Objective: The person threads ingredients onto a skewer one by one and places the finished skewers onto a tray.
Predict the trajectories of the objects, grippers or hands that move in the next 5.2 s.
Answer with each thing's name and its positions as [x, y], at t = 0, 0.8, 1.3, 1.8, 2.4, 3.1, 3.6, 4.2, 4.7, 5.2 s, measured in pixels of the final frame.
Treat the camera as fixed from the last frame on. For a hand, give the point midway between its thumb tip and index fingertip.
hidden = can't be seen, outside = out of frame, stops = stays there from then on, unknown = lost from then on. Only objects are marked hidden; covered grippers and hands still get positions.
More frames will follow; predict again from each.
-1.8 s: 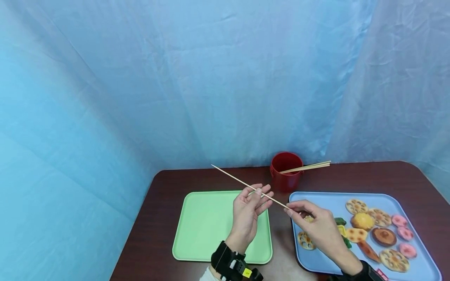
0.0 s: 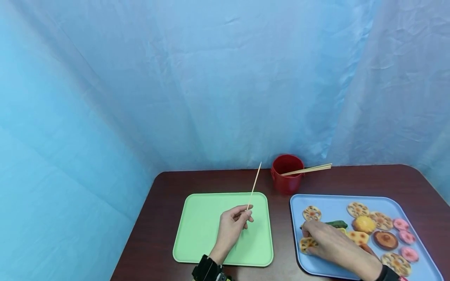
wooden skewer: [252, 194] [262, 201] [269, 208] [275, 212] [275, 214] [275, 215] [277, 214] [284, 210] [288, 206] [287, 207]
lotus root slice: [309, 245] [309, 216] [310, 197] [312, 194] [310, 196] [301, 200] [297, 201] [289, 205] [283, 209] [281, 212]
left hand: [253, 208] [256, 210] [260, 217] [262, 220] [262, 222] [264, 224] [267, 223] [274, 219] stops
right hand: [305, 243] [308, 211] [315, 191] [317, 190] [316, 191] [305, 195] [300, 196] [292, 201] [285, 207] [283, 208]

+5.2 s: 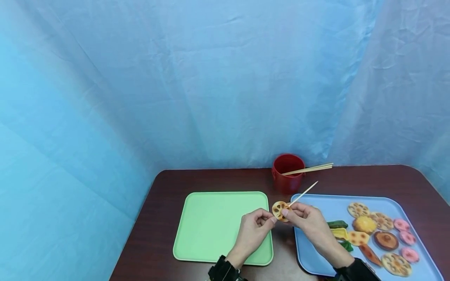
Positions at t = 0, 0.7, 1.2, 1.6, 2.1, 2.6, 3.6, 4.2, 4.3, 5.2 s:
wooden skewer: [288, 207] [276, 208] [269, 207] [268, 207] [268, 207] [269, 208] [266, 211] [276, 218] stops
lotus root slice: [281, 211] [273, 212] [267, 210] [266, 210] [266, 210] [266, 212] [263, 214] [271, 221] stops
yellow vegetable wedge with dark skin: [311, 227] [311, 227] [309, 227] [310, 227] [309, 227] [312, 229] [309, 205] [313, 194] stops
left hand: [277, 219] [268, 219] [263, 218] [262, 218] [262, 218] [262, 219] [259, 221] [265, 227] stops
right hand: [284, 208] [305, 205] [309, 223] [309, 228] [309, 227] [310, 228] [309, 202] [316, 190] stops

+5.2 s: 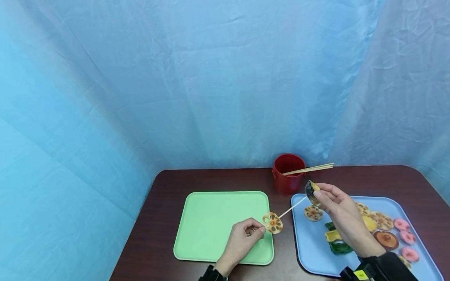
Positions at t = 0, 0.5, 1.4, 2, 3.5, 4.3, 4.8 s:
wooden skewer: [278, 219] [277, 218] [282, 218] [281, 218] [265, 214] stops
lotus root slice: [273, 223] [271, 223] [277, 222] [276, 222] [261, 217] stops
yellow vegetable wedge with dark skin: [313, 193] [312, 195] [290, 210] [287, 211] [272, 206] stops
left hand: [266, 228] [265, 228] [270, 227] [271, 226] [256, 223] stops
right hand: [316, 188] [313, 191] [293, 205] [290, 209] [313, 212] [313, 214] [313, 202]

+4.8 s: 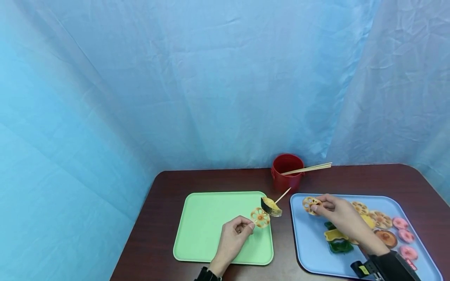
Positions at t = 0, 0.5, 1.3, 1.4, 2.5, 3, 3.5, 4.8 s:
wooden skewer: [264, 215] [269, 217] [273, 220] [273, 220] [274, 219] [275, 218] [273, 219] [242, 209]
lotus root slice: [260, 218] [265, 220] [268, 224] [269, 224] [270, 223] [271, 221] [268, 222] [239, 213]
yellow vegetable wedge with dark skin: [271, 207] [276, 210] [280, 214] [281, 214] [282, 212] [283, 211] [280, 212] [248, 203]
lotus root slice: [312, 205] [312, 199] [309, 191] [309, 191] [303, 196] [295, 201] [290, 204] [258, 194]
left hand: [255, 224] [259, 227] [263, 229] [263, 230] [263, 228] [263, 229] [261, 230] [234, 219]
right hand: [312, 202] [316, 195] [312, 189] [312, 189] [305, 191] [297, 199] [293, 203] [298, 198]

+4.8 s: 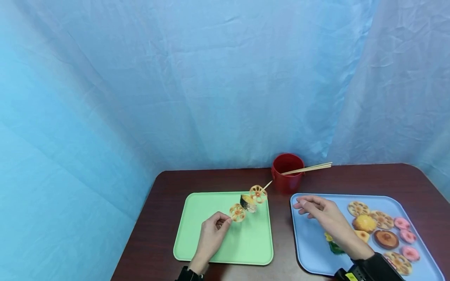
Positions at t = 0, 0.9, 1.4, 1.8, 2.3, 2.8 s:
wooden skewer: [242, 209] [206, 213] [191, 215] [194, 218] stops
lotus root slice: [238, 212] [203, 217] [189, 218] [192, 221] stops
yellow vegetable wedge with dark skin: [248, 203] [211, 207] [196, 207] [199, 210] [195, 212] [194, 212]
lotus root slice: [258, 194] [220, 198] [202, 198] [205, 199] [200, 201] [197, 201]
left hand: [233, 219] [199, 224] [187, 225] [190, 228] [191, 234] [189, 229]

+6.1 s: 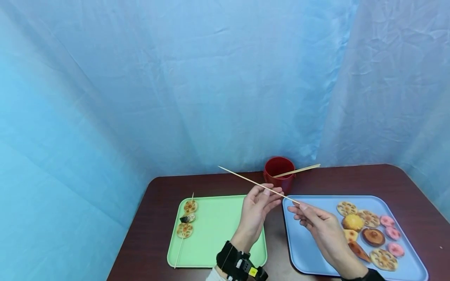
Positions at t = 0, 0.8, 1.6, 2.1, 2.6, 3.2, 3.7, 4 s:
wooden skewer: [263, 187] [251, 187] [252, 201] [251, 202] [250, 204] [249, 205] [253, 206] [256, 209]
green pepper piece: [323, 225] [323, 225] [323, 225] [323, 225] [324, 224] [323, 222] [320, 207] [313, 204]
left hand: [272, 187] [261, 198] [249, 209] [246, 211] [246, 212] [245, 213] [248, 214] [251, 217]
right hand: [297, 202] [314, 197] [324, 220] [326, 233] [326, 223] [326, 223] [321, 208] [313, 204]

